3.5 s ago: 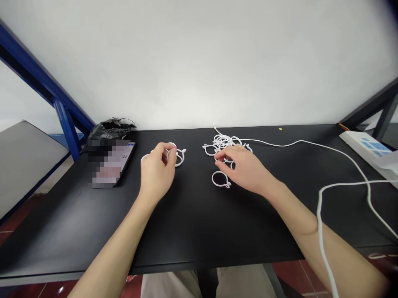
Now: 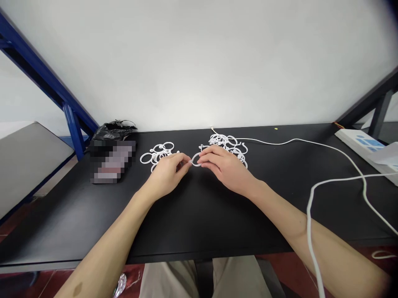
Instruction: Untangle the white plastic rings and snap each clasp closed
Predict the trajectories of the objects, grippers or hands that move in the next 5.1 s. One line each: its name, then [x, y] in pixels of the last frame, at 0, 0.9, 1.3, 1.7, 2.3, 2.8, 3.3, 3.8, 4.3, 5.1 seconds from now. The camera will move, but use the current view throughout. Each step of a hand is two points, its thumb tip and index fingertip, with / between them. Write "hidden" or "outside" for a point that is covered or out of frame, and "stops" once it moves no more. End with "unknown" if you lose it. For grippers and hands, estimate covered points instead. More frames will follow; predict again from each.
white plastic clasp ring: [197, 160] [162, 136] [168, 147] hidden hidden hidden hidden hidden hidden hidden
white plastic clasp ring: hidden [206, 150] [209, 156] [194, 159] [193, 156] [171, 140] [169, 144] hidden hidden hidden
white plastic clasp ring: hidden hidden hidden hidden hidden hidden hidden [203, 149] [194, 162] [175, 141]
left hand: [191, 163]/[191, 166] [159, 145]/[158, 147] [162, 149]/[162, 150] [184, 160]/[187, 150] [183, 158]/[185, 156] [165, 147]/[164, 149] [164, 150]/[163, 150] [174, 153]/[176, 147] [186, 165]/[188, 160] [167, 147]/[167, 150]
right hand: [204, 162]/[197, 165] [209, 161]/[206, 157] [212, 161]/[206, 163] [203, 165]/[194, 169] [206, 159]/[195, 158] [229, 142]/[228, 137] [225, 143]/[221, 139] [207, 158]/[202, 147] [202, 167]/[193, 160] [220, 149]/[219, 143]

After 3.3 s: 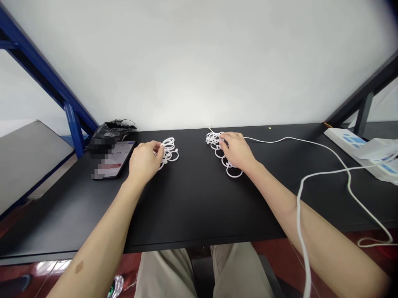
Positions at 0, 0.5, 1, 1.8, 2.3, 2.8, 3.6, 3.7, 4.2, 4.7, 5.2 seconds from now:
white plastic clasp ring: hidden [201, 146] [192, 158] [174, 139] [168, 144] hidden hidden hidden hidden hidden hidden
white plastic clasp ring: hidden hidden hidden hidden hidden hidden [194, 169] [195, 169] [194, 164] [184, 153] [184, 151]
white plastic clasp ring: hidden hidden hidden hidden hidden hidden [202, 168] [202, 169] [203, 165] [202, 152] [201, 155]
left hand: [163, 147]/[162, 148] [173, 149]/[176, 145] [185, 161]/[187, 157] [167, 144]/[167, 147] [161, 147]/[162, 145] [168, 149]/[170, 149] [190, 162]/[195, 157] [190, 162]/[195, 159] [188, 163]/[189, 161] [177, 155]/[178, 153] [177, 152]/[177, 152]
right hand: [221, 141]/[218, 137] [205, 155]/[200, 144] [200, 163]/[191, 156] [217, 147]/[216, 141] [216, 147]/[214, 143] [217, 147]/[213, 144] [197, 162]/[189, 148] [198, 162]/[190, 147] [200, 168]/[204, 166] [209, 150]/[207, 151] [208, 156]/[206, 158]

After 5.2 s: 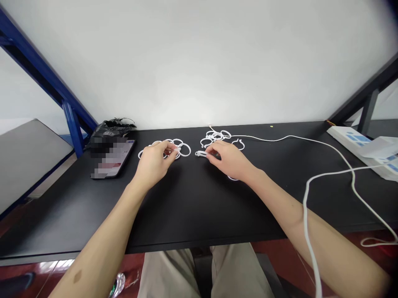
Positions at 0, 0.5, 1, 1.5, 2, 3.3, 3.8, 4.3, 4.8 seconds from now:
white plastic clasp ring: [202, 154] [201, 154] [203, 160] [202, 165] hidden hidden hidden hidden hidden
white plastic clasp ring: hidden hidden hidden hidden [204, 153] [188, 153] [181, 147] [174, 151] hidden
white plastic clasp ring: hidden hidden hidden hidden hidden [206, 143] [206, 143] [208, 143] [192, 152]
left hand: [177, 151]/[177, 150] [172, 148]/[171, 149] [195, 162]/[196, 159] [197, 161]/[193, 170] [168, 142]/[168, 148] [182, 144]/[177, 160] [174, 140]/[170, 155] [166, 146]/[162, 150] [183, 149]/[184, 145]
right hand: [209, 155]/[207, 157] [207, 158]/[206, 159] [195, 168]/[193, 155] [191, 173]/[192, 166] [203, 161]/[202, 157] [200, 153]/[196, 149] [217, 139]/[214, 138] [208, 153]/[204, 153] [201, 153]/[200, 150]

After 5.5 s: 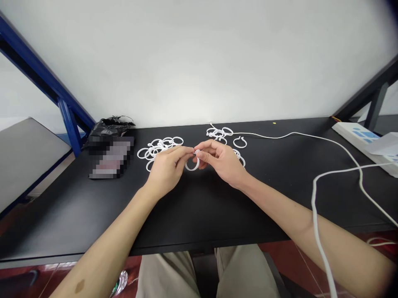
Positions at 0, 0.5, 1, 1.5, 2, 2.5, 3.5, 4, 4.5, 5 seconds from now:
white plastic clasp ring: hidden hidden hidden hidden hidden [217, 127] [197, 160] [193, 156] hidden hidden
left hand: [190, 153]/[196, 154] [196, 156]/[197, 156] [198, 153]/[195, 153] [198, 154]/[196, 153] [174, 149]/[169, 138] [179, 148]/[179, 145] [195, 157]/[194, 161] [191, 153]/[190, 154] [170, 150]/[170, 148] [187, 155]/[193, 149]
right hand: [196, 153]/[195, 150] [198, 154]/[200, 154] [198, 151]/[196, 151] [198, 150]/[197, 154] [229, 137]/[227, 137] [224, 134]/[218, 135] [199, 157]/[199, 158] [197, 154]/[193, 154] [219, 149]/[222, 150] [200, 160]/[204, 160]

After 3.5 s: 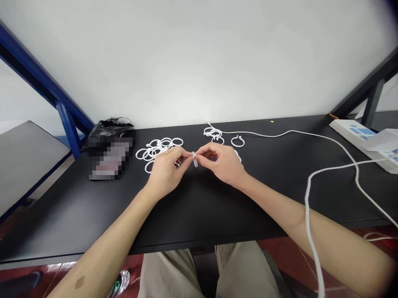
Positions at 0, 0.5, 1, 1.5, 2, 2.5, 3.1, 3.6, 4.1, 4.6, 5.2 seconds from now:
white plastic clasp ring: hidden hidden hidden [196, 153] [190, 153] [192, 161] [193, 163] [159, 149] hidden hidden hidden
white plastic clasp ring: hidden hidden hidden hidden hidden hidden hidden hidden [188, 150] [198, 145] [208, 151]
white plastic clasp ring: hidden hidden hidden hidden hidden hidden hidden hidden hidden [190, 150] [195, 156]
white plastic clasp ring: hidden hidden hidden hidden hidden hidden hidden hidden hidden [195, 158] [194, 149]
left hand: [193, 157]/[191, 160] [189, 153]/[187, 154] [169, 150]/[168, 149] [185, 155]/[190, 149] [183, 146]/[185, 144] [194, 153]/[191, 151] [195, 155]/[193, 157] [169, 143]/[166, 144] [177, 148]/[177, 146] [185, 154]/[187, 151] [193, 156]/[192, 161]
right hand: [196, 157]/[196, 157] [195, 154]/[190, 154] [217, 148]/[220, 149] [198, 160]/[202, 159] [194, 161]/[191, 155] [195, 156]/[195, 157] [196, 156]/[197, 159] [197, 162]/[192, 157] [197, 154]/[194, 157] [203, 147]/[202, 154] [213, 145]/[216, 155]

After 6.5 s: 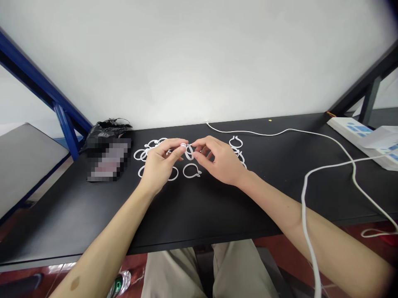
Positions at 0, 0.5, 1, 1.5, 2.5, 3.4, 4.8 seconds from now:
white plastic clasp ring: [191, 171] [191, 171] [191, 171] [191, 171] [188, 160] [193, 159] hidden
left hand: [187, 146]/[188, 143] [192, 152]/[191, 150] [192, 151]/[190, 150] [191, 150]/[189, 148] [190, 156]/[193, 153] [194, 152]/[193, 152] [175, 150]/[177, 144]
right hand: [195, 155]/[192, 148] [193, 152]/[192, 152] [194, 151]/[192, 150] [193, 148]/[192, 149] [194, 154]/[192, 153] [193, 153]/[193, 152] [201, 154]/[197, 156]

